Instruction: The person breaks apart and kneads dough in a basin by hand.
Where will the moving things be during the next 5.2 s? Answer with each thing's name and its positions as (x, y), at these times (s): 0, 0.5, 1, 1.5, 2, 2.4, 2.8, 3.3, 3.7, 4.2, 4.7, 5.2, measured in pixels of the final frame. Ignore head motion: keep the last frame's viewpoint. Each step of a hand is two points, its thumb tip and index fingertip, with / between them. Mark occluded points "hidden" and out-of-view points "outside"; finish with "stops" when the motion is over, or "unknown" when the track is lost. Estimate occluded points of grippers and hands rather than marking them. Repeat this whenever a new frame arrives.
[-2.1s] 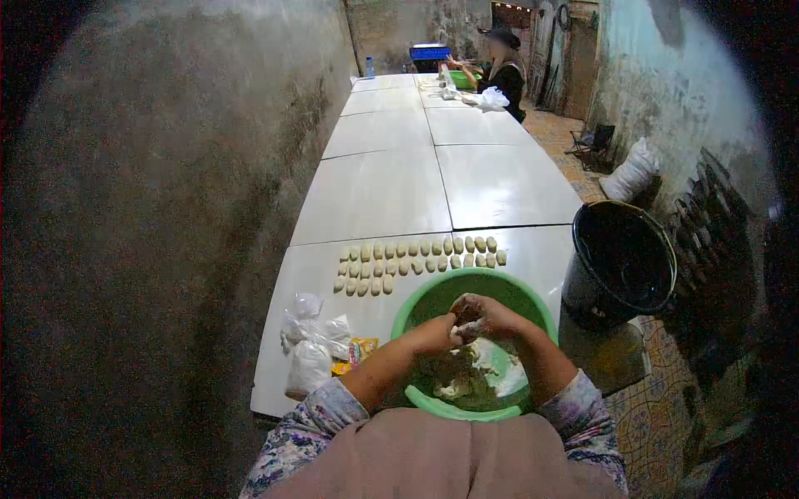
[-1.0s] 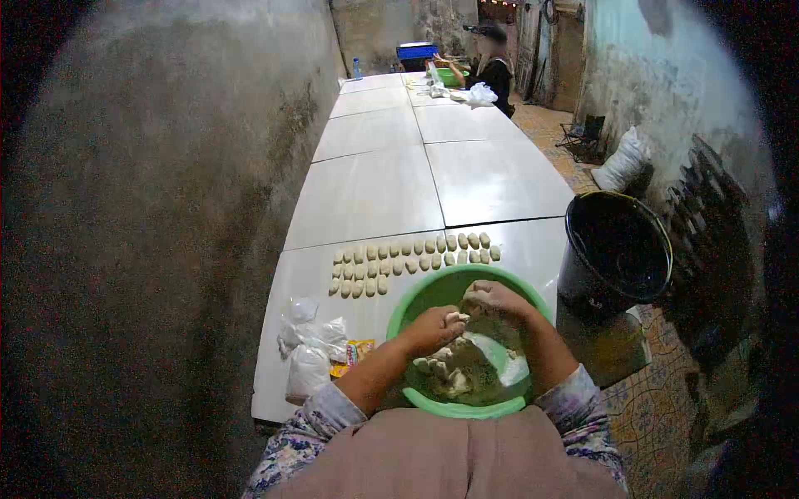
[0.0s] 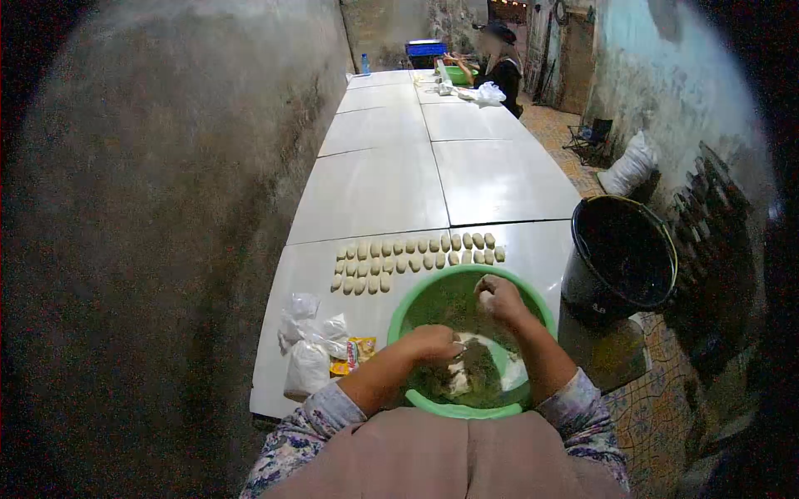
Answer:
pale dough piece: (457, 348) (457, 335) (449, 317) (449, 315) (457, 302) (452, 299) (455, 303) (456, 300) (461, 309) (458, 308) stops
left hand: (465, 346)/(454, 344) (458, 337)/(446, 334) (451, 309)/(448, 307) (452, 312)/(450, 308) (453, 309)/(449, 295) (448, 303)/(453, 295) (449, 305)/(458, 302) (455, 301)/(459, 304) (460, 308)/(462, 314) (456, 312)/(452, 314) (457, 304)/(460, 313) (455, 305)/(453, 303)
right hand: (483, 297)/(479, 296) (468, 297)/(466, 295) (475, 296)/(472, 293) (468, 288)/(479, 300) (459, 298)/(462, 293) (456, 298)/(462, 293) (453, 303)/(453, 295) (459, 295)/(457, 289) (462, 299)/(463, 302) (459, 293)/(461, 296) (464, 296)/(463, 291) (462, 297)/(461, 298)

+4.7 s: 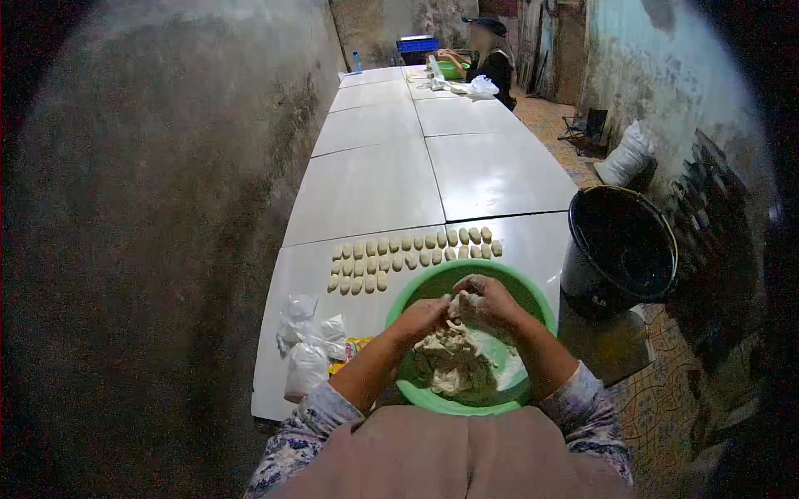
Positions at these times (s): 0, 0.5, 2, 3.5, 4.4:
left hand: (454, 301)/(457, 310) (452, 302)/(450, 300) (443, 293)/(442, 291) (454, 300)/(456, 296) (449, 302)/(449, 295)

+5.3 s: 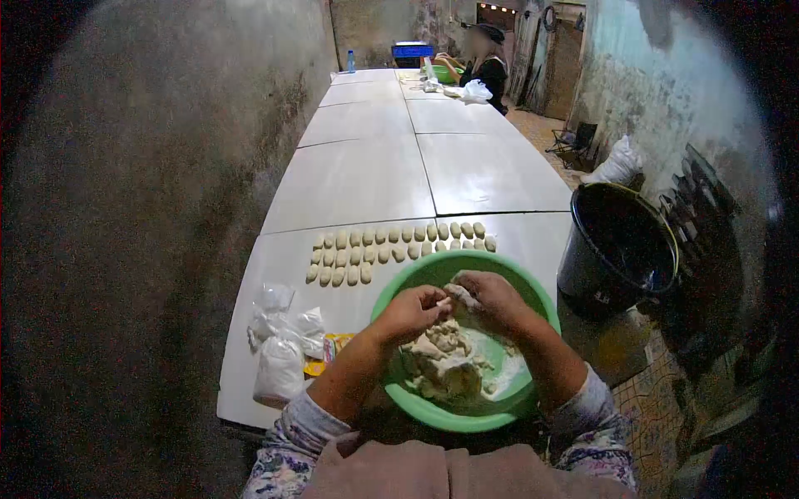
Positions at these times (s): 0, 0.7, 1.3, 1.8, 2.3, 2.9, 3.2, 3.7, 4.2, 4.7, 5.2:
pale dough piece: (454, 296) (439, 306) (434, 322) (434, 326) (429, 319) (427, 316) (430, 313) (434, 313) (438, 310) stops
left hand: (450, 304)/(450, 301) (429, 317)/(437, 303) (428, 333)/(438, 313) (436, 335)/(440, 314) (424, 327)/(432, 305) (422, 324)/(433, 300) (422, 327)/(431, 302) (431, 328)/(433, 303) (434, 323)/(435, 307) stops
right hand: (454, 294)/(459, 287) (450, 307)/(452, 302) (450, 321)/(449, 311) (447, 323)/(452, 314) (443, 314)/(445, 305) (444, 313)/(444, 303) (449, 308)/(451, 303) (446, 307)/(444, 303) (434, 301)/(440, 299) (442, 308)/(439, 299) (441, 303)/(441, 299)

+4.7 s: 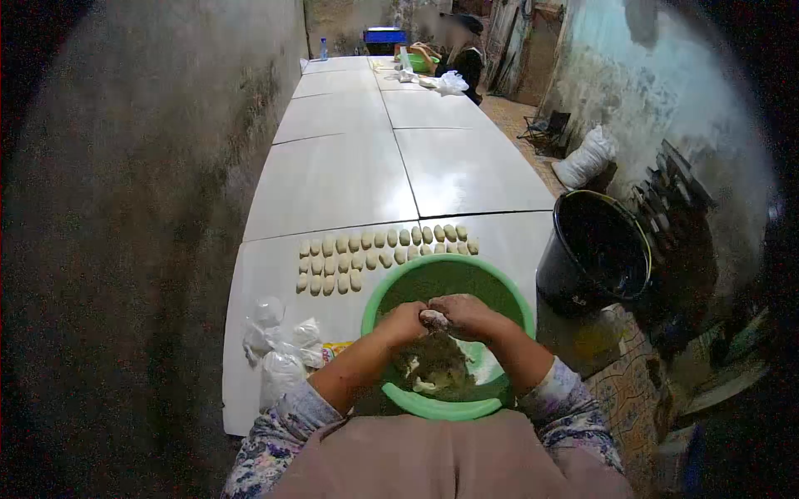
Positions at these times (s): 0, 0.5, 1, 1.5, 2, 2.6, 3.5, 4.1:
right hand: (434, 318)/(430, 308) (434, 314)/(433, 308) (432, 314)/(438, 310) (439, 314)/(442, 309) (445, 316)/(443, 308) (443, 318)/(443, 309) (443, 318)/(442, 311) (446, 325)/(446, 320)

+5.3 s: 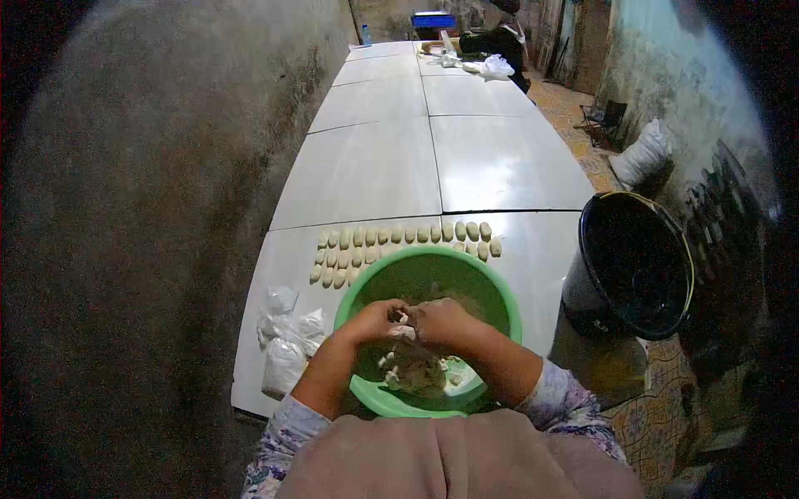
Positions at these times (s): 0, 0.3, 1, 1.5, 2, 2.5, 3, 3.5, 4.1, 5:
pale dough piece: (402, 329) (400, 330) (399, 332) (400, 331) (402, 321) (402, 311) (401, 311) (400, 306) (401, 311) (405, 317)
left hand: (406, 325)/(409, 309) (403, 325)/(405, 309) (401, 324)/(403, 310) (404, 328)/(405, 310) (400, 311)/(398, 307) (400, 306)/(405, 300) (395, 301)/(404, 300) (396, 304)/(399, 295) (398, 311)/(400, 304) (404, 317)/(401, 307)
right hand: (414, 328)/(411, 310) (415, 327)/(410, 310) (417, 330)/(414, 315) (415, 325)/(413, 314) (416, 326)/(413, 316) (412, 310)/(413, 299) (409, 302)/(403, 289) (405, 300)/(407, 297) (406, 304)/(404, 297) (410, 308)/(405, 298)

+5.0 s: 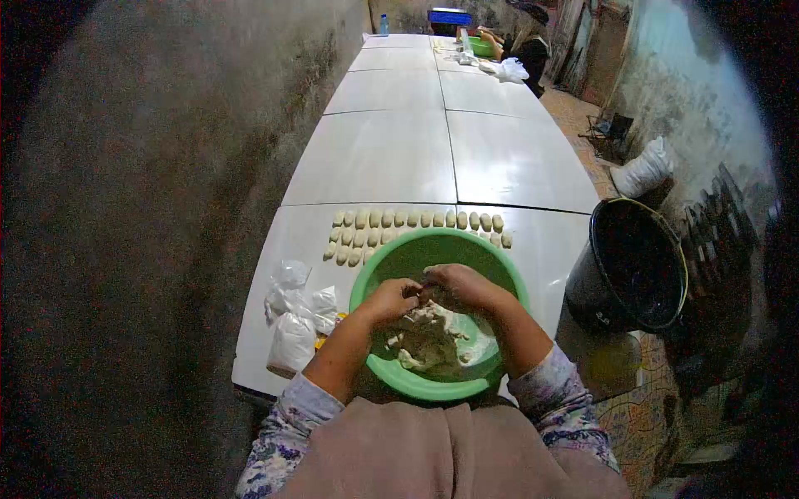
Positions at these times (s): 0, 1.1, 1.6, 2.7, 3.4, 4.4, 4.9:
pale dough piece: (424, 296) (423, 288) (426, 281) (419, 283) (425, 294) (444, 309) (444, 299)
left hand: (423, 296)/(418, 287) (423, 285)/(425, 284) (425, 281)/(424, 283) (420, 279)/(422, 279) (424, 286)/(424, 284) (442, 315)/(439, 292) (439, 305)/(438, 311)
right hand: (432, 287)/(426, 277) (433, 280)/(431, 272) (431, 270)/(436, 264) (426, 282)/(426, 274) (435, 282)/(432, 274) (450, 309)/(449, 301) (454, 281)/(450, 284)

